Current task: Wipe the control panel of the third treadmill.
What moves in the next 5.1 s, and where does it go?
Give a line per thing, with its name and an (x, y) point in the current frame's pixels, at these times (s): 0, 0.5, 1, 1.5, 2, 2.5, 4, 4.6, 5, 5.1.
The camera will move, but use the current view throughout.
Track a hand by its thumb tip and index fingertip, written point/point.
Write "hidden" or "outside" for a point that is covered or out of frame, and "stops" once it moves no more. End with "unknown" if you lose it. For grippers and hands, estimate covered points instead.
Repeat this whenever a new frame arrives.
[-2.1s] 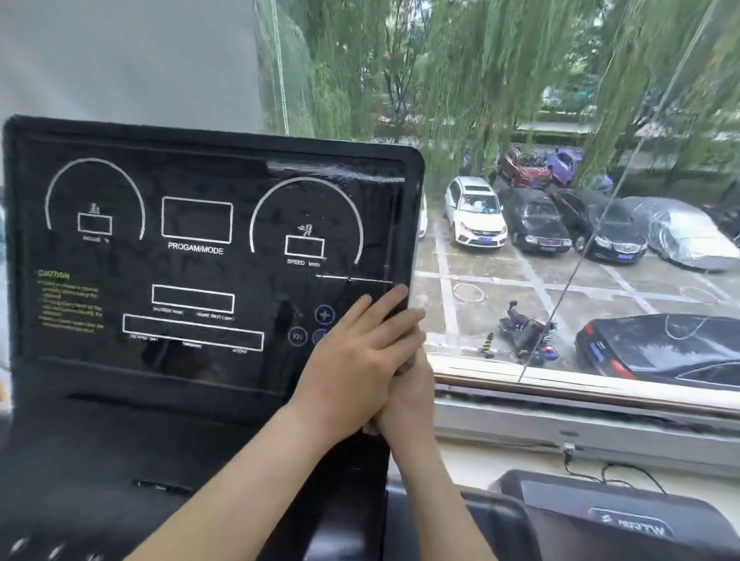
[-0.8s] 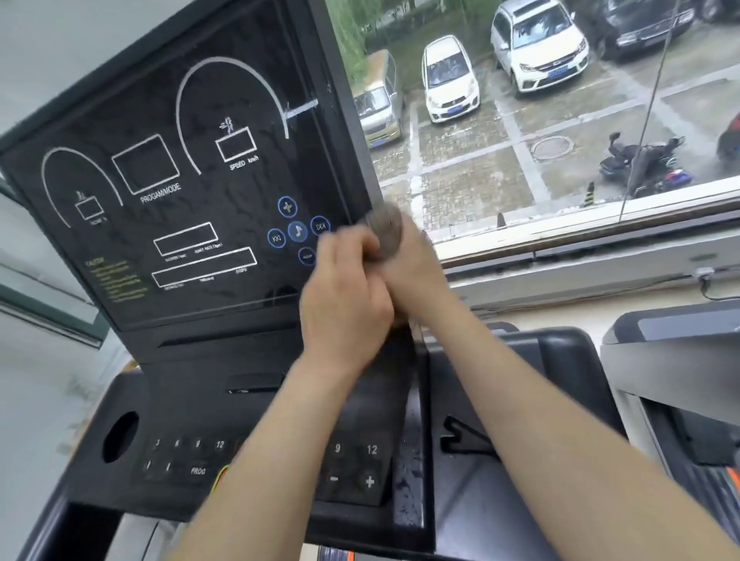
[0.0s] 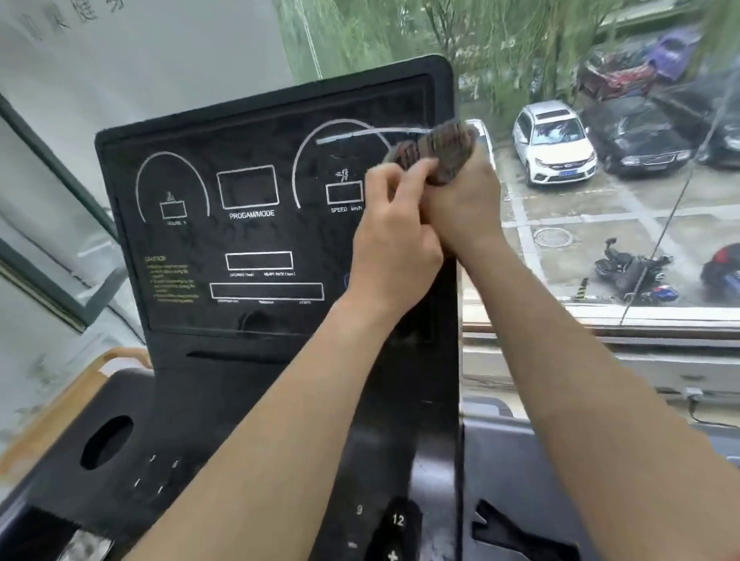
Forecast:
striped brown cleaning cloth: (437, 150) (440, 262) (389, 212) (329, 92) (343, 313) (389, 379) (264, 362) (459, 490) (460, 441) (463, 466)
left hand: (411, 229)/(423, 172) (410, 306)/(433, 268) (361, 307)/(377, 288) (301, 168)/(299, 135) (325, 367)/(326, 356) (353, 416)/(362, 404) (240, 388)/(241, 376) (424, 476)/(434, 465) (426, 440)/(437, 434) (430, 466)/(442, 456)
right hand: (405, 174)/(445, 154) (409, 276)/(439, 250) (379, 257)/(369, 201) (319, 143)/(308, 80) (338, 349)/(324, 303) (369, 395)/(370, 370) (260, 378)/(251, 368) (431, 522)/(430, 453) (456, 466)/(450, 417) (462, 501)/(454, 450)

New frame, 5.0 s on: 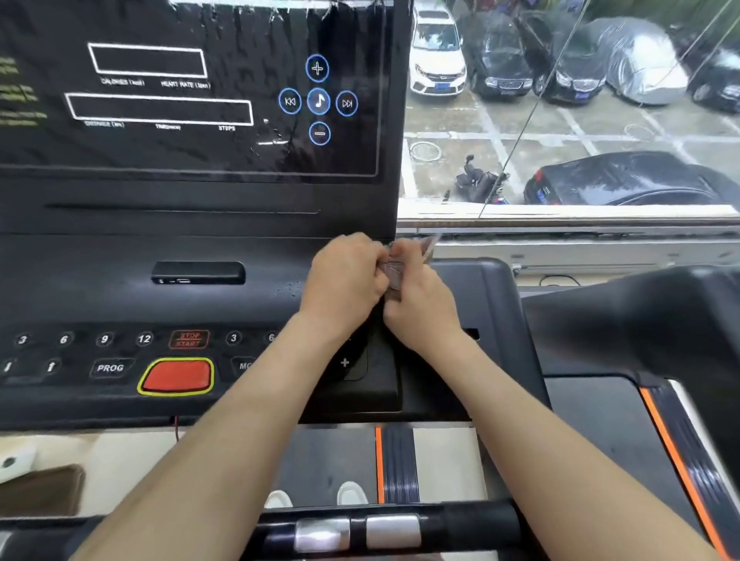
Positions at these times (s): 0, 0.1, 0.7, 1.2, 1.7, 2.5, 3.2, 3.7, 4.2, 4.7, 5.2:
striped brown cleaning cloth: (400, 268) (403, 288) (314, 333) (352, 346) (230, 331) outside outside outside (21, 356) (264, 359) (334, 369)
left hand: (372, 270)/(380, 267) (377, 289)/(384, 284) (262, 362)/(270, 353) (297, 375)/(305, 373) (174, 384)/(192, 374) outside outside outside (7, 339)/(3, 312) (283, 346)/(265, 313) (331, 392)/(327, 349)
right hand: (394, 292)/(391, 250) (400, 316)/(394, 277) (274, 388)/(287, 342) (330, 386)/(330, 358) (202, 398)/(223, 370) (20, 337)/outside outside outside (33, 334)/(15, 303) (295, 348)/(286, 318) (346, 399)/(348, 351)

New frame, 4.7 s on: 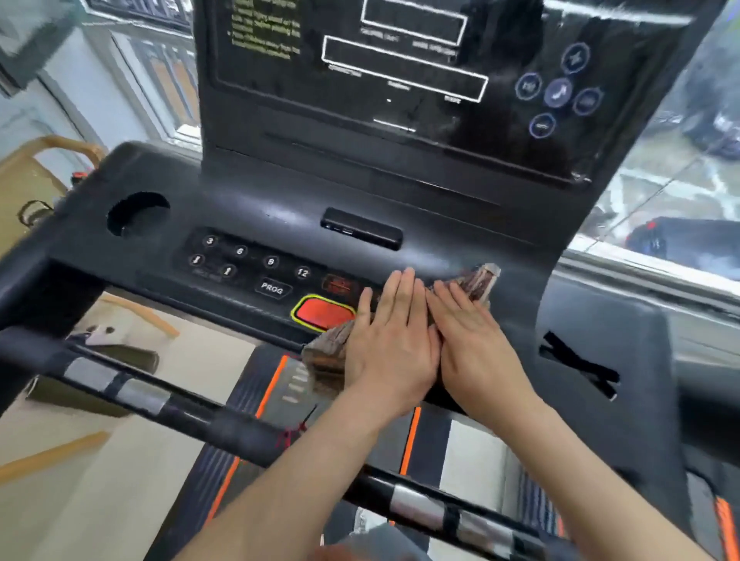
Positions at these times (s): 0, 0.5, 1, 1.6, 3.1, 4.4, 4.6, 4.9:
striped brown cleaning cloth: (399, 326) (464, 359) (286, 319) (413, 363) (259, 287) outside outside hidden
left hand: (427, 321)/(408, 284) (459, 380)/(459, 338) (261, 317)/(241, 274) (408, 367)/(406, 367) (264, 286)/(268, 259) outside outside unknown
right hand: (435, 327)/(425, 295) (472, 392)/(478, 347) (278, 331)/(286, 289) (418, 406)/(427, 350) (276, 303)/(288, 272) outside outside unknown

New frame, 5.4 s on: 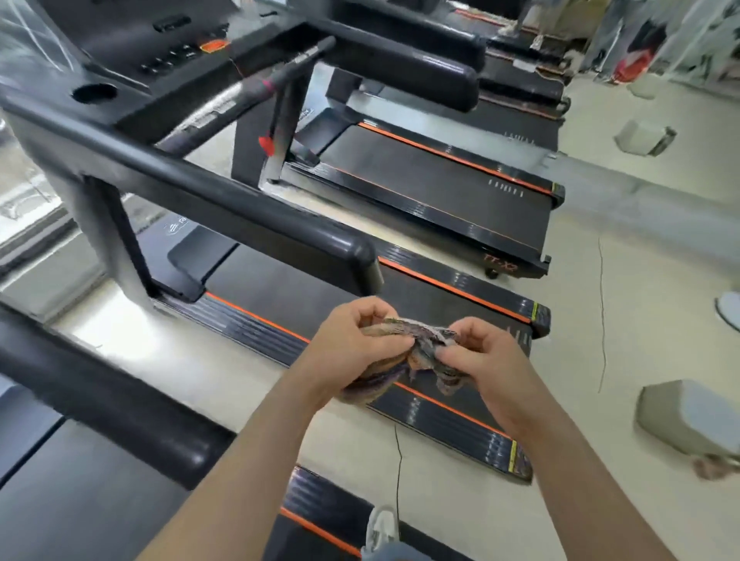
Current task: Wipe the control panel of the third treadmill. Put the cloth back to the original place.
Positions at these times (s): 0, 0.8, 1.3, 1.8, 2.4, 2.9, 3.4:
striped brown cleaning cloth: (402, 356) (486, 256) (613, 207) outside outside outside outside
left hand: (410, 340)/(399, 335) (478, 229)/(486, 236) (627, 138)/(636, 160) outside outside outside outside
right hand: (431, 350)/(440, 350) (530, 239)/(522, 250) (658, 204)/(653, 223) outside outside outside outside

